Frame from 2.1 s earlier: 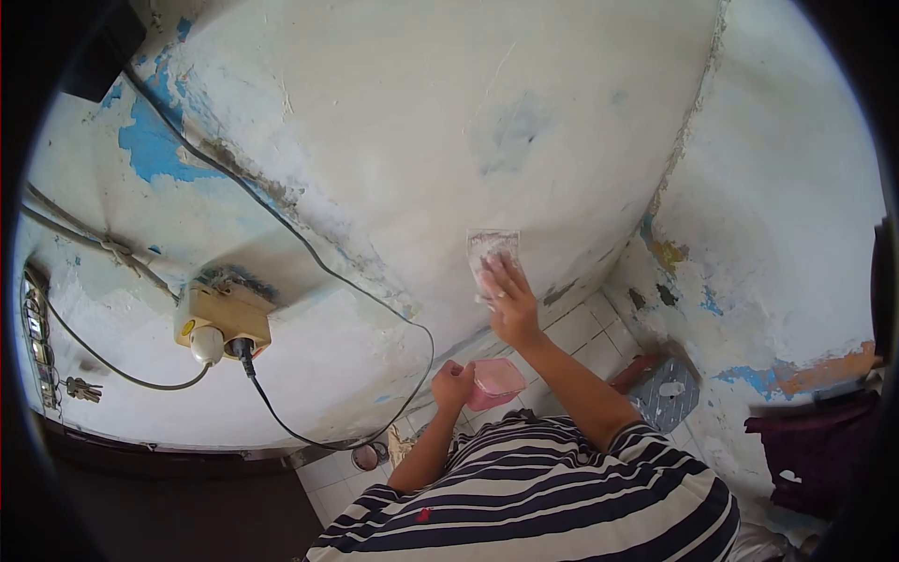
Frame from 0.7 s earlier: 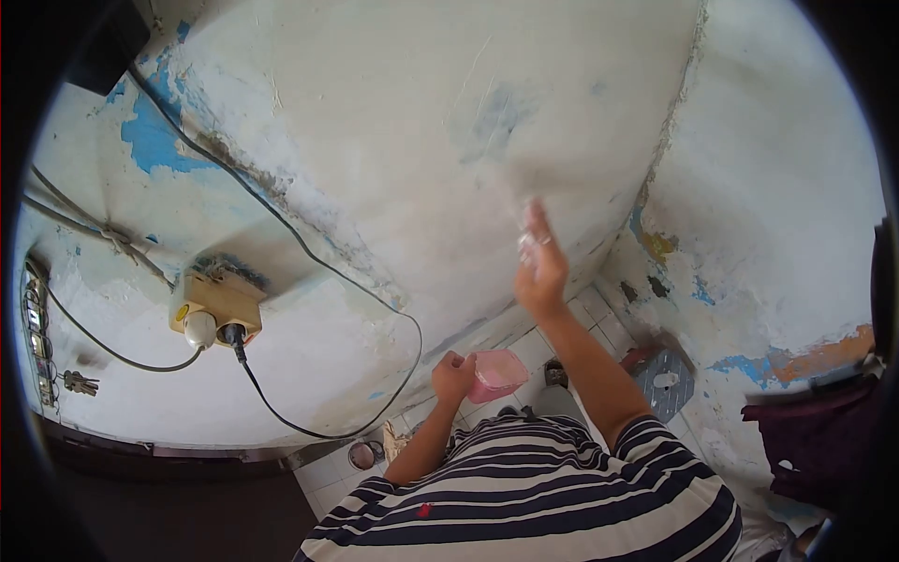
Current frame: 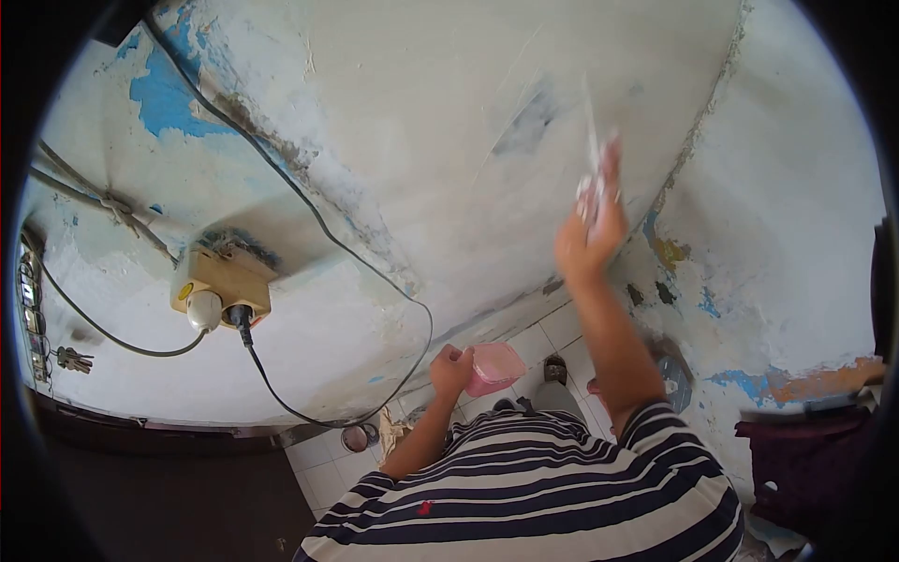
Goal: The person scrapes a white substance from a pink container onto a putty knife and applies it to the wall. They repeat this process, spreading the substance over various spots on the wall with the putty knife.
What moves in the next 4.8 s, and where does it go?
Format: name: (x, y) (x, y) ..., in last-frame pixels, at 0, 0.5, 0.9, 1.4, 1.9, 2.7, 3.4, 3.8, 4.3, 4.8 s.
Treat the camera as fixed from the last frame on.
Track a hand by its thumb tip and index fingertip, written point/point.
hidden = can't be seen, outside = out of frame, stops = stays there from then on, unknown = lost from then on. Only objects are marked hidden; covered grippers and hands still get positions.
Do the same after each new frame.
red putty knife: (591, 148) (519, 228) (480, 186) (545, 260) (580, 292) (654, 317) (646, 296) (644, 322) (625, 292) (633, 151)
pink plastic container: (493, 367) (492, 366) (492, 366) (501, 355) (548, 313) (605, 285) (623, 301) (616, 324) (586, 335) (533, 359)
left hand: (470, 350)/(459, 358) (468, 349)/(458, 356) (469, 349)/(459, 357) (474, 342)/(464, 348) (515, 299)/(506, 308) (576, 285)/(567, 295) (610, 296)/(598, 293) (613, 300)/(597, 301) (565, 317)/(551, 327) (510, 339)/(497, 348)
right hand: (578, 185)/(596, 146) (531, 260)/(524, 226) (496, 230)/(476, 198) (588, 262)/(565, 241) (594, 313)/(587, 292) (668, 336)/(659, 320) (651, 289)/(644, 286) (639, 303)/(633, 310) (643, 283)/(627, 280) (619, 183)/(631, 146)

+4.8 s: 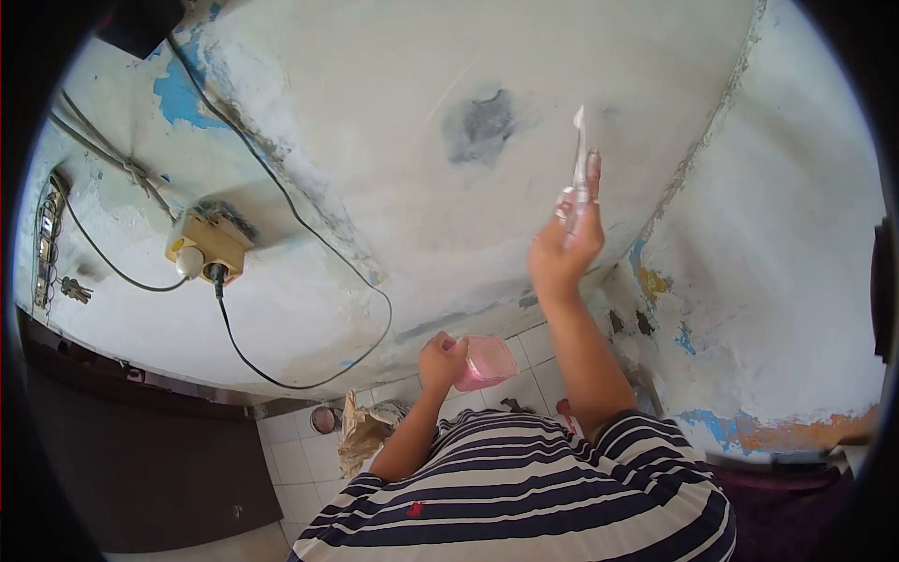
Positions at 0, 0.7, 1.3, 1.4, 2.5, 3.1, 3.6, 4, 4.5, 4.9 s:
red putty knife: (579, 169) (534, 162) (460, 161) (433, 209) (444, 210) (447, 217) (434, 233) (489, 115) (532, 140) (468, 232)
pink plastic container: (485, 362) (441, 387) (437, 381) (437, 378) (449, 365) (443, 370) stops
left hand: (465, 340)/(452, 347) (423, 365)/(412, 370) (421, 359)/(411, 363) (421, 356)/(410, 360) (430, 352)/(420, 351) (421, 357)/(412, 357) stops
right hand: (561, 198)/(578, 163) (508, 187)/(544, 153) (449, 199)/(449, 164) (437, 237)/(431, 205) (438, 248)/(433, 216) (432, 254)/(433, 218) (424, 269)/(421, 236) (478, 159)/(484, 117) (504, 176)/(524, 145) (456, 265)/(465, 238)

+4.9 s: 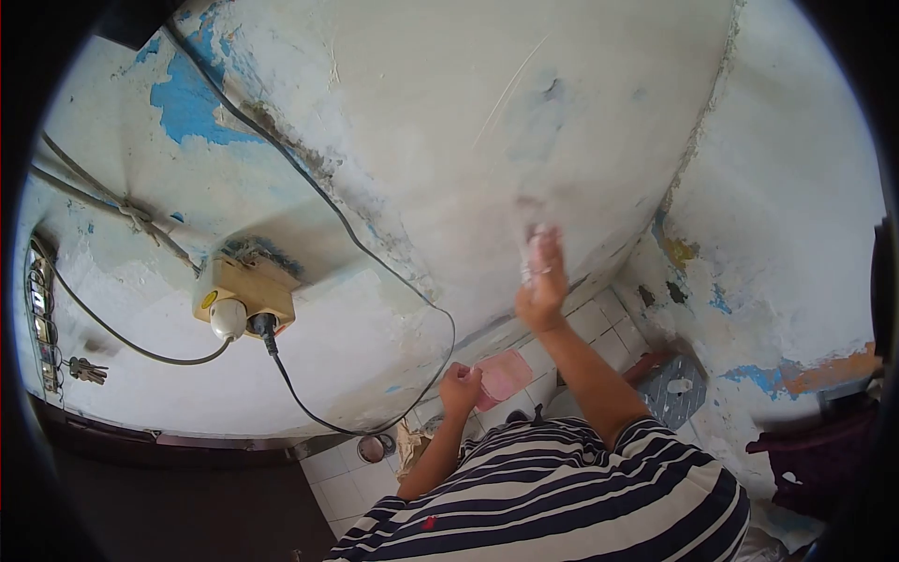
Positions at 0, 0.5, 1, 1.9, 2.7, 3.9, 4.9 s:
red putty knife: (532, 232) (533, 236) (517, 216) (602, 103) (520, 194) (519, 172) (477, 243)
right hand: (524, 268)/(532, 239) (527, 266)/(527, 238) (510, 253)/(502, 225) (585, 143)/(599, 102) (504, 227)/(493, 211) (499, 219)/(491, 189) (470, 276)/(466, 251)

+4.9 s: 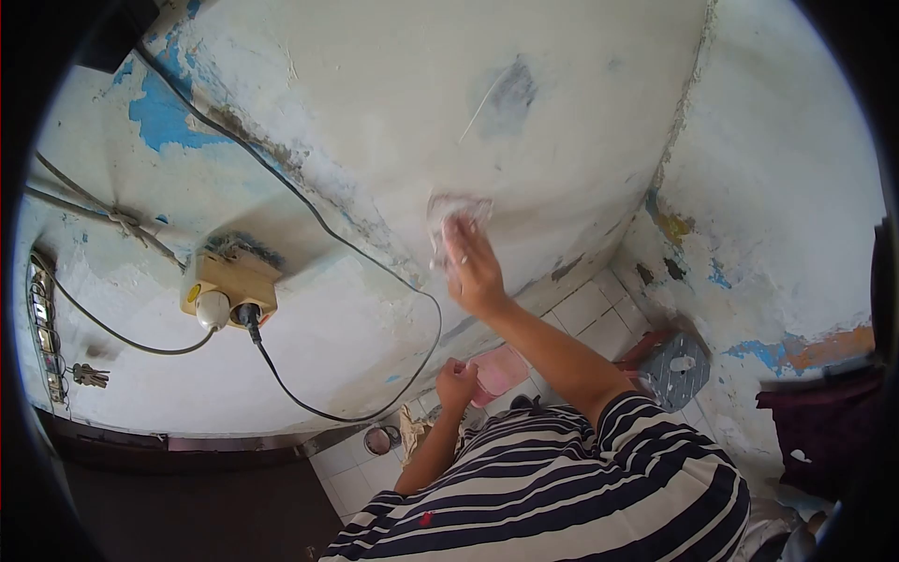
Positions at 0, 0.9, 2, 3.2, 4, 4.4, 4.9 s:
red putty knife: (455, 223) (474, 181) (466, 242) (506, 108) (457, 229) (546, 97) (513, 222)
right hand: (451, 257)/(444, 233) (468, 226)/(459, 194) (473, 274)/(458, 254) (488, 157)/(484, 122) (462, 265)/(442, 246) (533, 136)/(537, 98) (510, 262)/(512, 228)

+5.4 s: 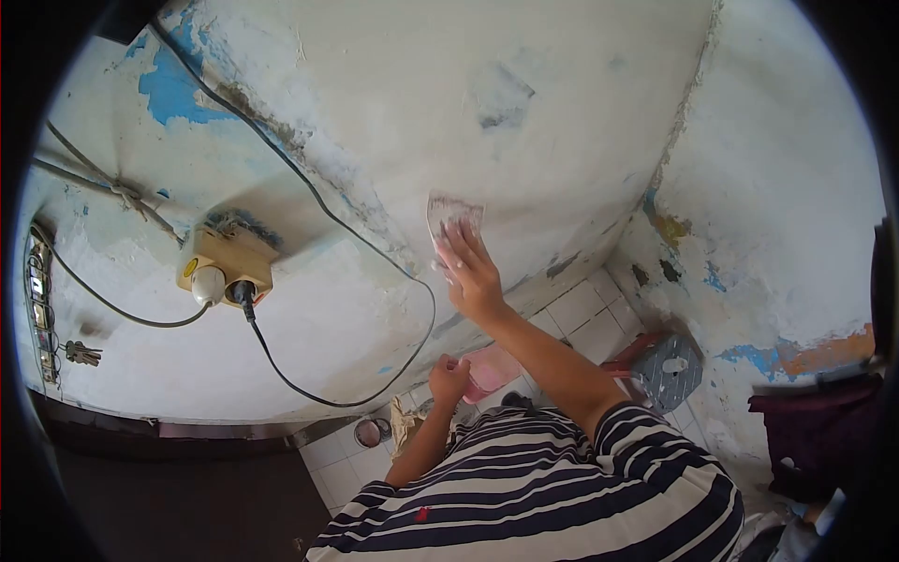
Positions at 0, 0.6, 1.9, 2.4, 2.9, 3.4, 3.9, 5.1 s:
red putty knife: (452, 222) (455, 203) (464, 262) (469, 181) (516, 108) (557, 116) (453, 231) (452, 212)
pink plastic container: (490, 371) (483, 370) (505, 358) (513, 347) (516, 352) (504, 362) (501, 358) (486, 359)
left hand: (466, 362)/(456, 365) (459, 363)/(450, 368) (478, 351)/(469, 358) (485, 346)/(476, 353) (488, 350)/(480, 356) (476, 361)/(468, 367) (474, 349)/(466, 355) (459, 351)/(451, 355)
right hand: (450, 264)/(438, 239) (449, 242)/(432, 220) (470, 271)/(445, 268) (476, 222)/(448, 213) (506, 157)/(496, 130) (555, 154)/(554, 121) (466, 266)/(447, 250) (449, 251)/(430, 238)

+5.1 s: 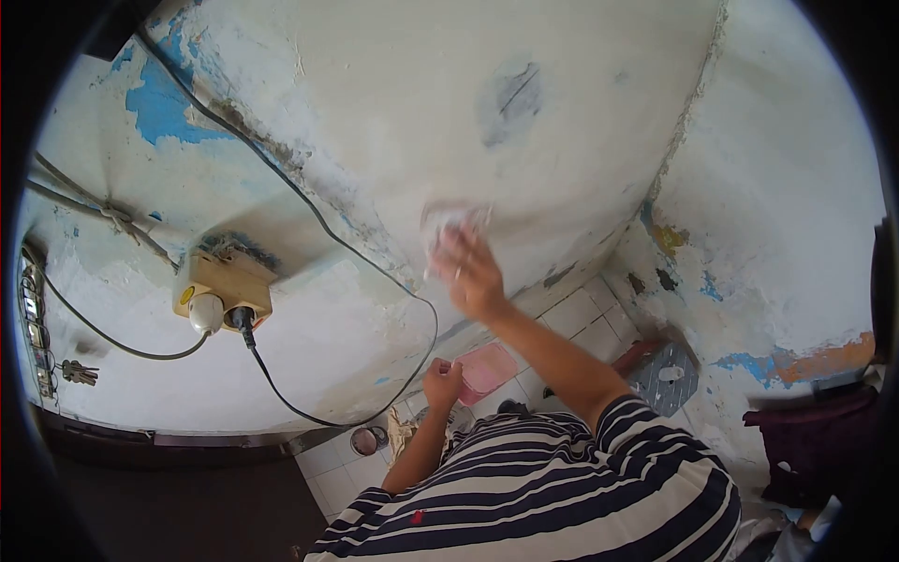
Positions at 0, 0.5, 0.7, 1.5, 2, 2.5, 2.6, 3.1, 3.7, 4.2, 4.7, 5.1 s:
red putty knife: (454, 230) (503, 105) (452, 233) (451, 256) (451, 201) (499, 93) (468, 161) (514, 79) (590, 128) (464, 277) (461, 204) (543, 58)
right hand: (450, 269)/(431, 257) (480, 152)/(487, 112) (450, 270)/(442, 244) (455, 291)/(445, 268) (440, 242)/(430, 215) (481, 139)/(480, 98) (446, 203)/(444, 169) (520, 133)/(527, 86) (573, 149)/(589, 110) (484, 312)/(470, 291) (460, 245)/(445, 224) (538, 108)/(528, 67)

